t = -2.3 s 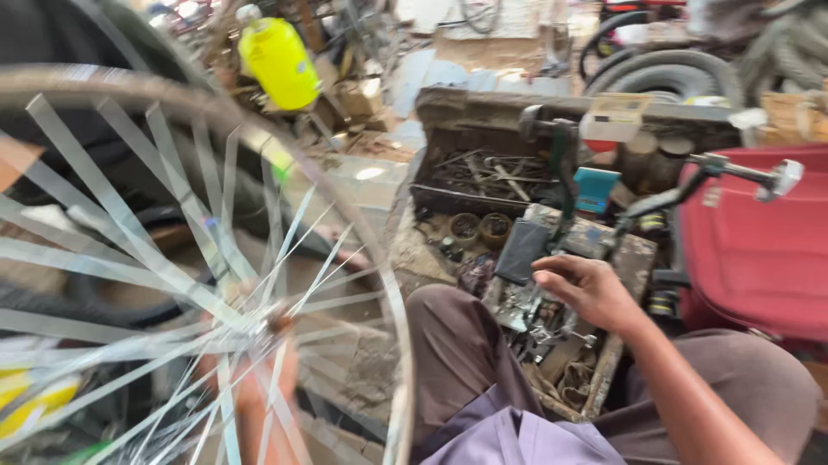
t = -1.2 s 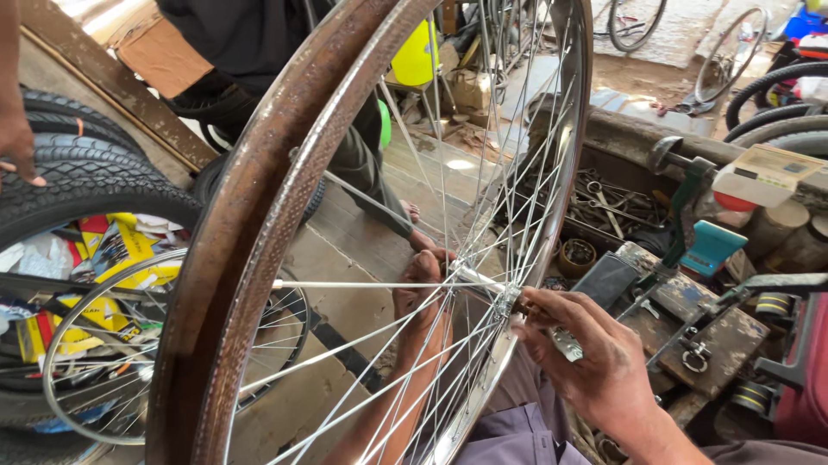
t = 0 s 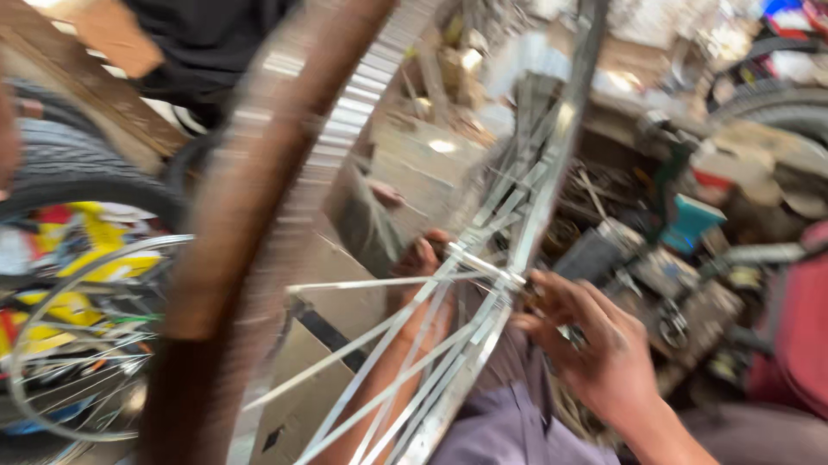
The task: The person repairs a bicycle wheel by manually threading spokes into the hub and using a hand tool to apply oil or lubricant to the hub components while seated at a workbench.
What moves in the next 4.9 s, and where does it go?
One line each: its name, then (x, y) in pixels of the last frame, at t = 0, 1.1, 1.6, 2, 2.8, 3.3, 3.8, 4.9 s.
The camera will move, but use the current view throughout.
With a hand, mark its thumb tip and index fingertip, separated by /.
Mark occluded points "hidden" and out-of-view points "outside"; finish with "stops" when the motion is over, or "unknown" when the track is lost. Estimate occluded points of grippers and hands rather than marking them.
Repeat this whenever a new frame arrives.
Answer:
rusty-rimmed spoked bicycle wheel: (481, 266) (491, 263) (491, 261) (483, 261) (662, 211) (737, 175) (698, 163) (697, 163)
left hand: (449, 246)/(456, 244) (445, 247)/(442, 214) (446, 241)/(450, 223) (438, 243)/(449, 230) (621, 170)/(616, 157) (682, 150)/(701, 123) (633, 126)/(655, 121) (631, 85)/(676, 89)
right hand: (525, 323)/(541, 277) (530, 311)/(544, 282) (533, 313)/(546, 283) (490, 341)/(546, 246) (623, 280)/(726, 229) (722, 212)/(737, 198) (706, 199)/(716, 187) (700, 197)/(713, 179)

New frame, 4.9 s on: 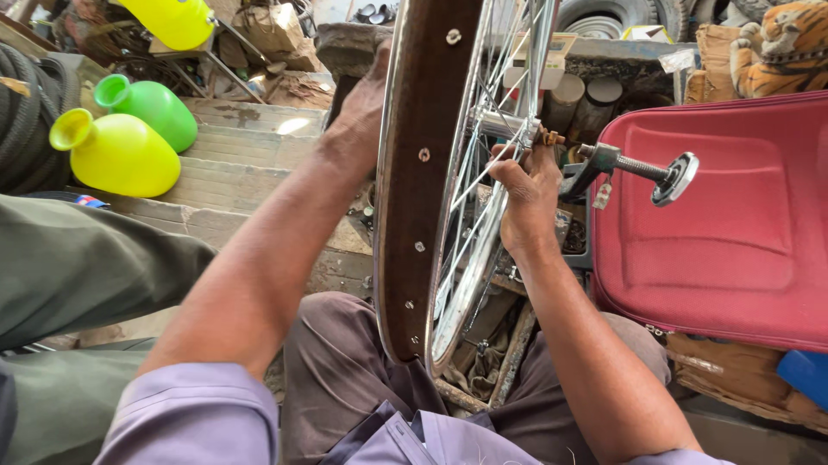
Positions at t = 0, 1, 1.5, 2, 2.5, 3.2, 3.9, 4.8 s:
rusty-rimmed spoked bicycle wheel: (492, 127) (489, 134) (491, 149) (503, 143) (491, 134) (480, 156) (477, 155) (485, 159)
truing stand screw with round knob: (674, 180) (674, 180) (674, 180) (686, 184) (661, 185) (663, 186) (656, 184) (653, 189)
left hand: (397, 50)/(443, 43) (470, 119)/(480, 76) (490, 120)/(474, 96) (499, 114)/(492, 102) (501, 97)/(499, 88) (498, 108)/(501, 100) (494, 103)/(501, 96) (487, 91)/(481, 86)
right hand: (500, 169)/(512, 140) (502, 172)/(513, 147) (509, 165)/(519, 145) (613, 170)/(614, 179) (662, 198)/(680, 151) (689, 172)/(667, 149) (665, 180)/(664, 148) (615, 222)/(645, 168)

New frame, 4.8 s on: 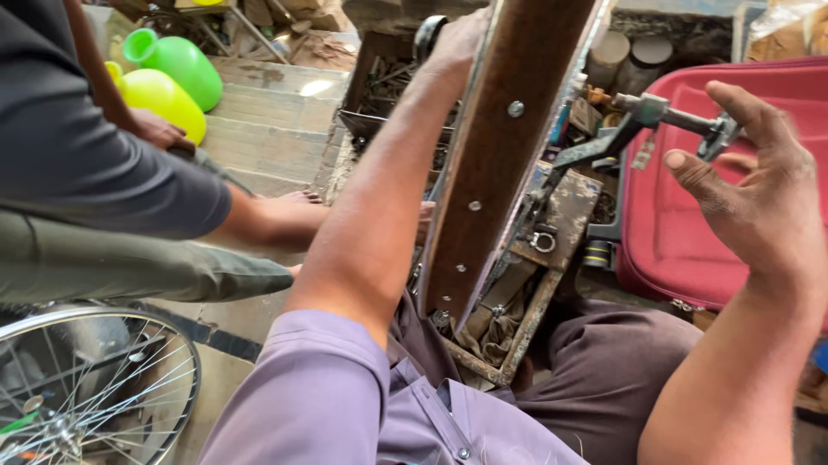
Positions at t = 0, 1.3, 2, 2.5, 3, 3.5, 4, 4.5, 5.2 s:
rusty-rimmed spoked bicycle wheel: (524, 110) (541, 66) (545, 63) (541, 71) (536, 78) (559, 86) (566, 88) (551, 83) (541, 76)
truing stand screw with round knob: (718, 134) (734, 113) (727, 120) (721, 127) (714, 128) (717, 130) (705, 131) (712, 132) (714, 111)
left hand: (534, 33)/(526, 28) (533, 66)/(530, 49) (533, 65)/(530, 46) (540, 58)/(539, 43) (551, 46)/(557, 39) (562, 26)/(541, 22) outside/(537, 25) (546, 25)/(536, 14) (542, 30)/(536, 17)
right hand: (677, 165)/(718, 105) (750, 94)/(756, 68) (700, 139)/(744, 79) (749, 115)/(740, 76) (751, 93)/(712, 114) (711, 81)/(701, 114) (709, 71)/(687, 113) (704, 88)/(695, 120) (710, 54)/(685, 98)

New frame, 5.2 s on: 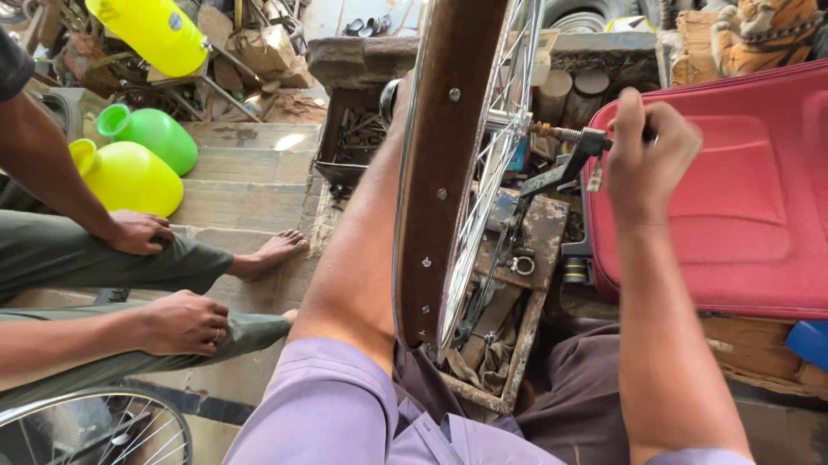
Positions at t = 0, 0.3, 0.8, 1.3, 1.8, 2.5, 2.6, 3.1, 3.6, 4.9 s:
rusty-rimmed spoked bicycle wheel: (489, 123) (492, 118) (520, 113) (518, 101) (507, 108) (488, 137) stops
truing stand screw with round knob: (647, 134) (651, 139) (664, 134) (676, 126) (660, 137) (659, 149) (658, 149) (657, 152) (653, 157) (644, 164)
truing stand screw with round knob: hidden hidden hidden hidden hidden (406, 91) (407, 92) (410, 98) (399, 105) (404, 110)
left hand: (488, 79)/(481, 68) (484, 71)/(476, 66) (483, 60)/(474, 63) (437, 44)/(431, 66) (446, 43)/(445, 67) (433, 58)/(414, 89) (434, 59)/(419, 91) (437, 59)/(424, 81) (436, 66)/(423, 81) (440, 86)/(405, 78)
right hand: (629, 91)/(618, 128) (636, 98)/(633, 139) (643, 90)/(635, 124) (655, 81)/(648, 109) (648, 93)/(634, 131) (646, 103)/(635, 139) (646, 106)/(634, 142) (648, 111)/(633, 142) (645, 124)/(638, 155) (636, 125)/(620, 153)

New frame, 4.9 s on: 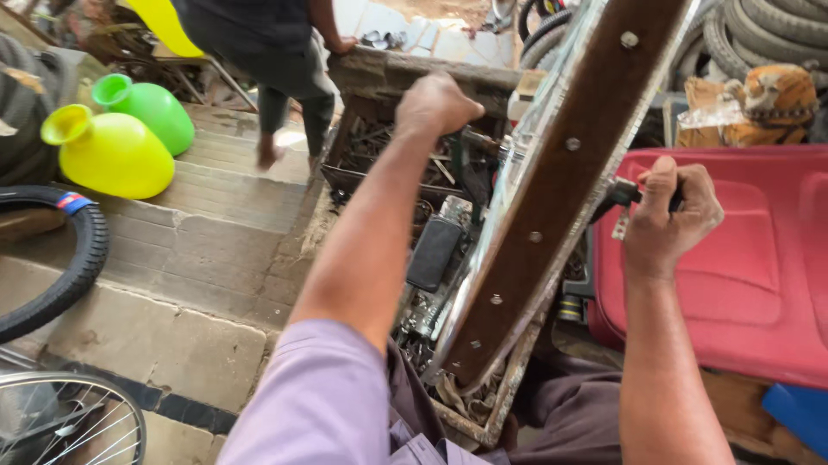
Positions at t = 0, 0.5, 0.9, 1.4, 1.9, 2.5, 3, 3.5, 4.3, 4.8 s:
rusty-rimmed spoked bicycle wheel: (550, 168) (550, 168) (550, 168) (550, 168) (550, 168) (525, 155) (529, 150) (516, 160) (485, 218) (554, 277)
truing stand screw with round knob: (674, 198) (679, 200) (677, 194) (682, 192) (693, 191) (689, 207) (689, 207) (689, 207) hidden hidden
left hand: (482, 103)/(448, 91) (484, 100)/(453, 107) (484, 93)/(458, 117) (473, 91)/(458, 109) (471, 77)/(480, 90) (476, 103)/(469, 105) (443, 249)/(437, 237) (459, 358)/(441, 317) (451, 364)/(444, 344) (431, 310)/(437, 271)
right hand: (668, 162)/(648, 187) (672, 159)/(657, 194) (660, 160)/(652, 186) (664, 156)/(663, 180) (682, 150)/(663, 180) (603, 161)/(605, 146) (580, 160)/(579, 157) (594, 168)/(589, 158) (637, 201)/(625, 203) (531, 292)/(541, 285)

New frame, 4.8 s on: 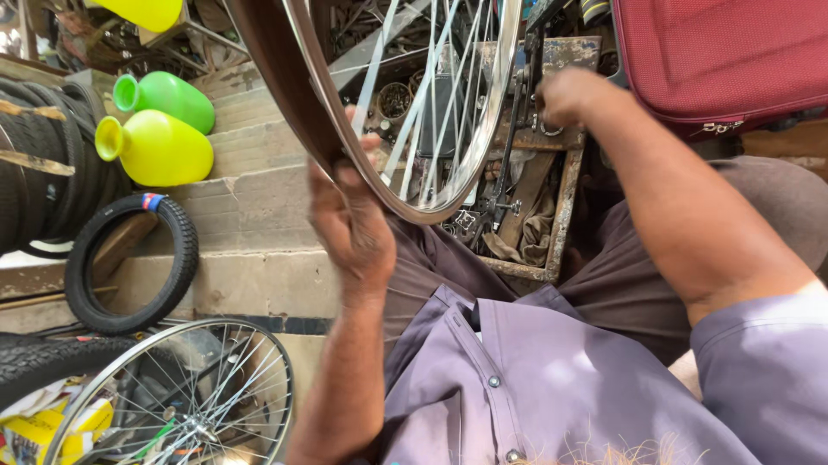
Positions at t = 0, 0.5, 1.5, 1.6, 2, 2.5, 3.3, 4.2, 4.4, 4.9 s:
rusty-rimmed spoked bicycle wheel: (408, 58) (384, 65) (403, 69) (403, 68) (389, 76) (375, 82) (374, 87) (376, 86) (379, 85) (367, 86)
ring-shaped metal spoke wrench: (550, 127) (531, 117) (493, 131) (498, 129) (517, 119) (503, 131) (502, 137) (489, 155) (494, 153) (476, 160)
left hand: (350, 177)/(358, 135) (389, 220)/(398, 188) (418, 211)/(430, 190) (414, 197)/(428, 171) (429, 148)/(449, 139) (428, 147)/(444, 133) (460, 176)/(462, 163) (429, 135)/(435, 104) (437, 135)/(441, 109) (432, 189)/(432, 170)
right hand: (543, 120)/(555, 107) (540, 133)/(540, 116) (494, 126)/(482, 112) (497, 121)/(482, 110) (509, 115)/(499, 104) (487, 126)/(483, 129) (501, 133)/(482, 118) (500, 158)/(478, 141) (500, 153)/(478, 139) (484, 164)/(467, 146)

